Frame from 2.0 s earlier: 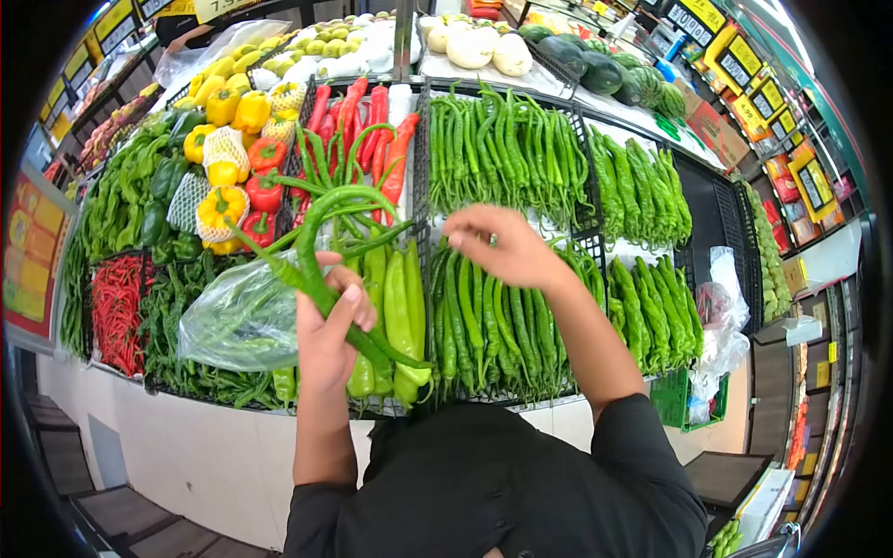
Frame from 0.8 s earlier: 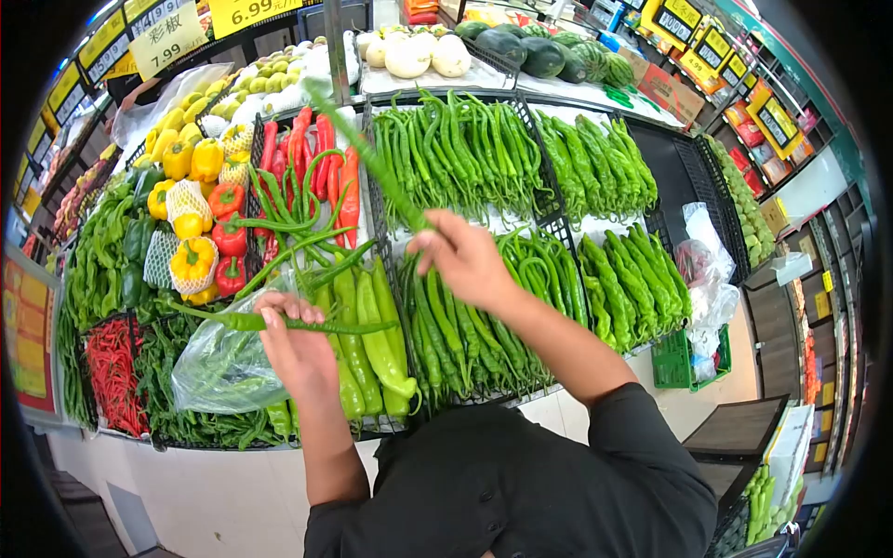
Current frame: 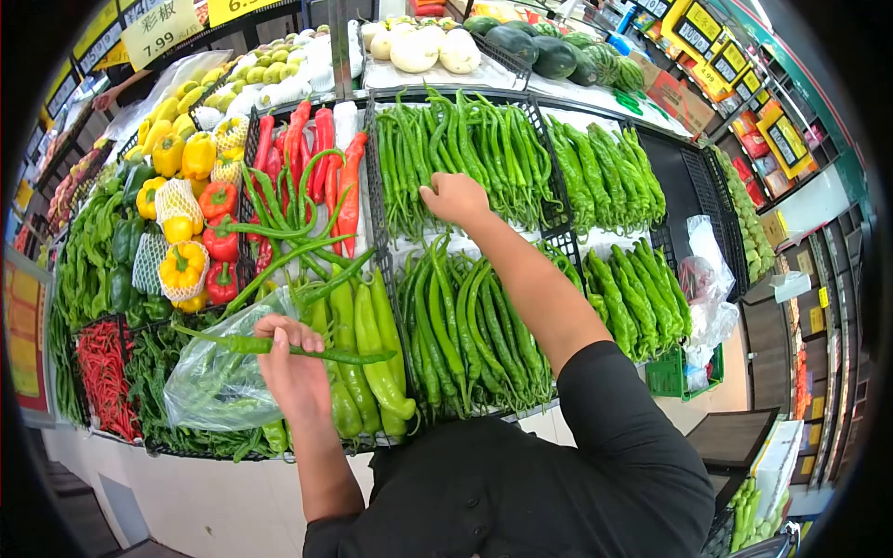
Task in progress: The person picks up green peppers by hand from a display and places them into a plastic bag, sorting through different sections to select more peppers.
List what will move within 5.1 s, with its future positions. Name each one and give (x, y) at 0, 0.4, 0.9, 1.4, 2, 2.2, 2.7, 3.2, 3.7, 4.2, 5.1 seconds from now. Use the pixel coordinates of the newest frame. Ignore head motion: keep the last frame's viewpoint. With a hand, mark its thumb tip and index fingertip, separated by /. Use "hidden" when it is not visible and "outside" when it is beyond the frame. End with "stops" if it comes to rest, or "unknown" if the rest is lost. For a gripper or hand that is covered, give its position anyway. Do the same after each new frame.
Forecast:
slender green pepper: (279, 347) (279, 354) (268, 354) (282, 340) (467, 347) (488, 246) (430, 133) (442, 159) (439, 167) stops
left hand: (278, 331)/(281, 325) (286, 337)/(284, 330) (273, 338)/(276, 327) (335, 312)/(335, 290) (452, 337)/(456, 312) (440, 336)/(442, 311) (372, 346)/(369, 337) (373, 347)/(372, 341) (362, 353)/(361, 347) (257, 261)/(252, 254) (274, 230)/(279, 220)
right hand: (424, 190)/(439, 195) (421, 193)/(436, 196) (433, 202)/(446, 207) (410, 310)/(394, 290) (492, 339)/(493, 321) (564, 231)/(559, 221) (445, 156)/(455, 147) (444, 202)/(451, 179) (443, 206)/(447, 194) (536, 264)/(533, 240) (547, 315)/(543, 294)

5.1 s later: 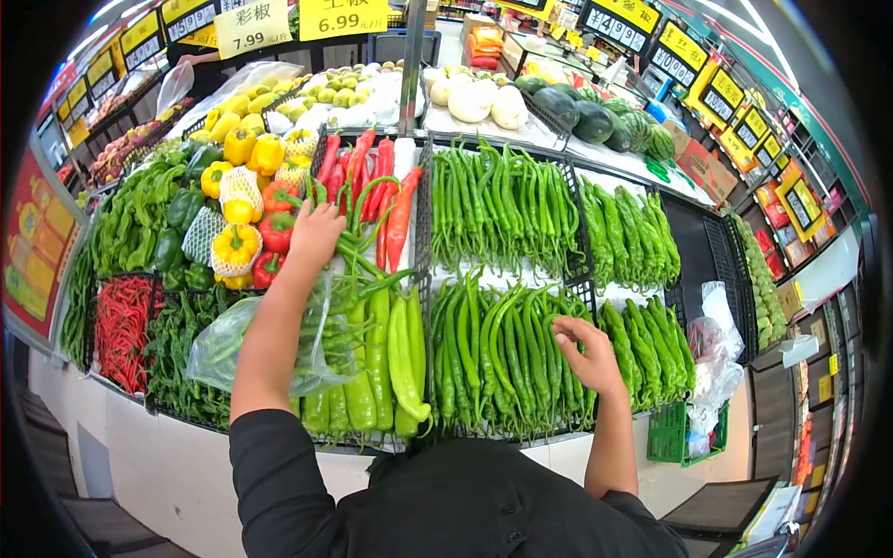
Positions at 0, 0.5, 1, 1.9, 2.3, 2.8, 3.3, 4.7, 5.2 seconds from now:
long green pepper pair: (335, 223) (326, 191) (351, 198) (486, 358) (550, 227) (528, 202) (503, 184) (517, 186) (521, 192)
hooked green pepper: hidden (312, 181) (344, 183) (409, 276) (379, 297) (371, 285) stops
long straight green pepper: hidden hidden hidden (383, 283) (360, 306) stops
left hand: (332, 233)/(338, 226) (289, 193)/(301, 165) (325, 190)/(341, 173) (435, 322)/(425, 289) (397, 313)/(389, 283) (391, 302)/(382, 281) (395, 302)/(387, 283) (395, 301)/(386, 286) (391, 298)/(383, 289)
right hand: (561, 338)/(559, 321) (549, 342)/(546, 329) (553, 347)/(551, 335) (529, 367)/(529, 345) (611, 275)/(607, 269) (528, 224)/(530, 224) (530, 210)/(529, 206) (521, 214)/(533, 214) (521, 218)/(535, 214)

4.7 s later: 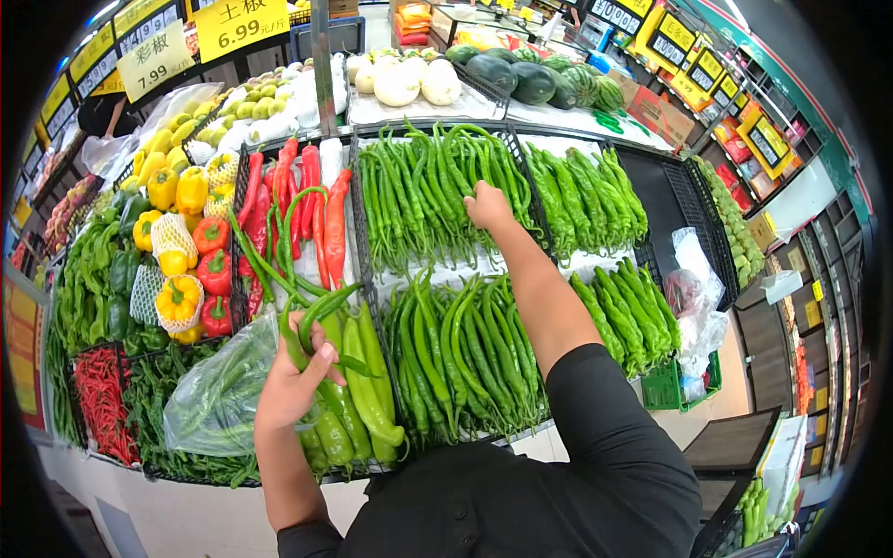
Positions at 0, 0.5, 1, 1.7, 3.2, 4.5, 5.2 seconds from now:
long green pepper pair: (455, 170) (460, 177) (455, 202) hidden hidden hidden hidden
hooked green pepper: (307, 332) (303, 334) (311, 383) (458, 176) (448, 176) (433, 184) hidden
long straight green pepper: (296, 353) (291, 357) (254, 372) (287, 392) (292, 390) (383, 206) (380, 203)
left hand: (331, 345)/(320, 328) (326, 344)/(316, 334) (265, 343)/(282, 351) (283, 362)/(289, 327) (282, 354)/(290, 330) (325, 352)/(301, 312) (302, 369)/(294, 338)
right hand: (465, 199)/(478, 196) (464, 204)/(480, 196) (421, 379)/(402, 334) (477, 218)/(473, 231) (432, 218)/(438, 220) (394, 236)/(396, 250) (386, 238)/(397, 220)

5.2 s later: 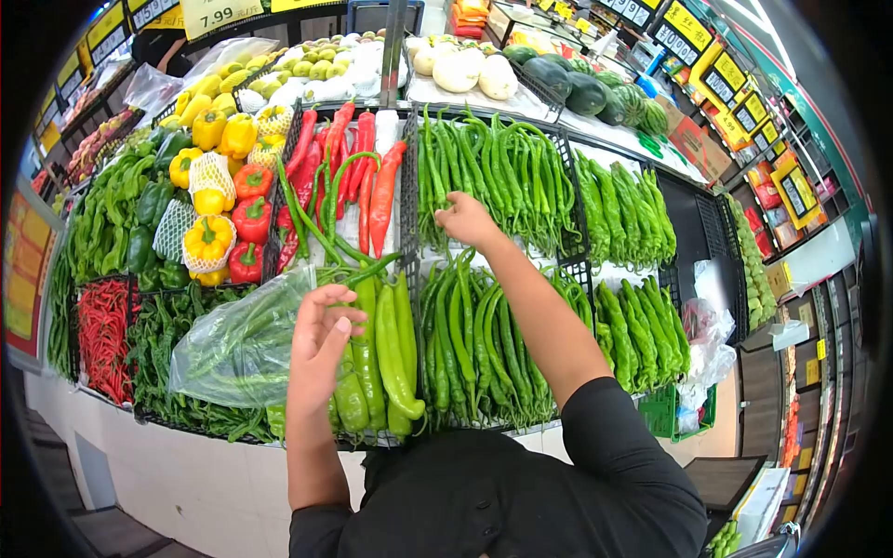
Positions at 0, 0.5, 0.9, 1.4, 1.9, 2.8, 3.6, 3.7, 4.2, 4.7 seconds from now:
curved green pepper: hidden hidden (298, 219) (315, 195) (308, 191) (327, 173) (287, 138) (283, 140) (478, 359) (525, 362)
arched green pepper: hidden hidden hidden hidden hidden hidden (268, 147) (258, 150) (442, 378) (498, 400)
long thin green pepper: hidden hidden hidden hidden hidden hidden (255, 92) (236, 99) (440, 338) (497, 361)
hook-tipped green pepper: (332, 202) (332, 202) (332, 202) (336, 194) (330, 194) (337, 176) (281, 98) (256, 80) (496, 348) (552, 350)
wavy green pepper: hidden hidden hidden hidden hidden hidden (252, 64) (214, 75) (414, 290) (477, 325)
left hand: (348, 321)/(344, 289) (309, 317)/(309, 287) (303, 228)/(289, 229) (342, 226)/(299, 207) (331, 226)/(298, 205) (335, 196)/(319, 181) (294, 118)/(266, 95) (286, 127)/(252, 105) (483, 369)/(465, 330) (522, 372)/(498, 344)
right hand: (436, 213)/(447, 198) (433, 204)/(440, 194) (455, 214)/(463, 197) (538, 303)/(533, 288) (537, 305)/(530, 292) (537, 317)/(532, 303) (529, 327)/(523, 312) (532, 331)/(525, 314) (494, 442)/(501, 378) (551, 401)/(540, 390)

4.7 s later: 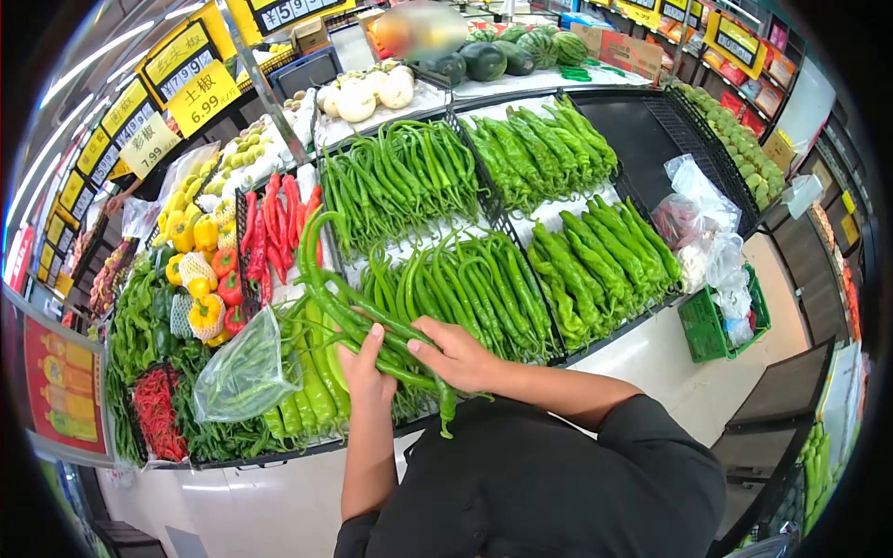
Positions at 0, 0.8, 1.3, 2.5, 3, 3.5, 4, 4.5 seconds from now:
curved green pepper: (377, 318) (465, 144) (456, 148) hidden hidden hidden hidden hidden
arched green pepper: (370, 356) (301, 426) (303, 489) (364, 343) (382, 303) (410, 227) (461, 115) (457, 139)
long thin green pepper: (356, 324) (284, 411) (283, 478) (337, 324) (356, 338) (358, 358) (350, 399) (352, 395)
hook-tipped green pepper: (328, 296) (251, 399) (255, 469) (317, 299) (336, 310) (315, 322) (300, 354) (304, 349)
wavy green pepper: (324, 300) (237, 405) (244, 484) (307, 312) (323, 319) (297, 325) (287, 371) (291, 367)
left hand: (379, 327)/(358, 311) (284, 398)/(262, 392) (284, 467)/(264, 465) (361, 309)/(336, 303) (377, 324)/(357, 320) (360, 335)/(328, 329) (331, 367)/(302, 363) (332, 366)/(309, 365)
right hand: (411, 346)/(412, 340) (482, 167)/(477, 152) (460, 157)/(468, 148) (433, 357)/(427, 341) (441, 304)/(438, 297) (474, 241)/(467, 235) (465, 136)/(477, 125) (459, 171)/(467, 145)

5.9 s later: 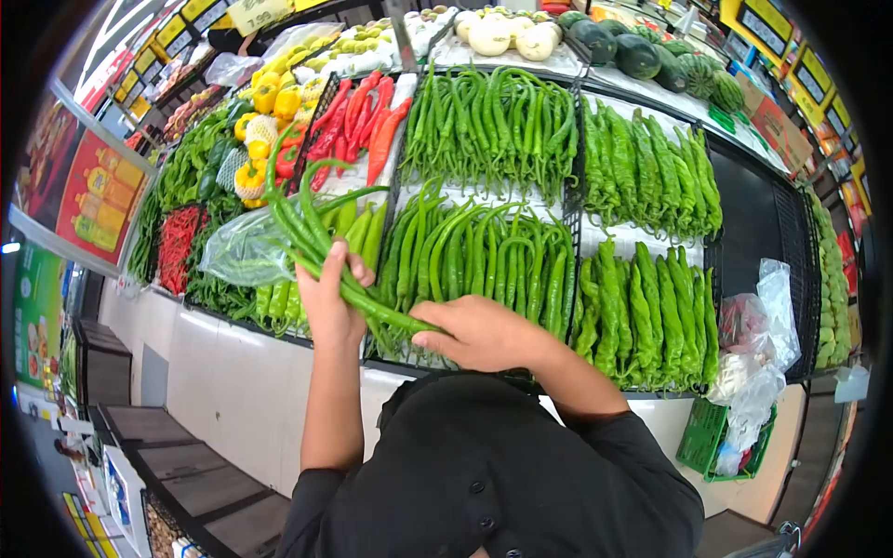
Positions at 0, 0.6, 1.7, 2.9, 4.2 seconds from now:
long thin green pepper: (349, 293) (618, 92) (546, 119) hidden hidden
hook-tipped green pepper: (318, 230) (230, 291) (260, 287) (362, 189) (546, 113)
wavy green pepper: (300, 240) (212, 290) (241, 288) (331, 182) hidden
left hand: (339, 247)/(327, 238) (237, 283)/(238, 286) (259, 280)/(257, 281) (364, 195)/(352, 183) unknown
right hand: (418, 346)/(426, 331) (626, 152)/(617, 135) (549, 150)/(544, 125) (439, 242)/(437, 227) (531, 130)/(538, 129)

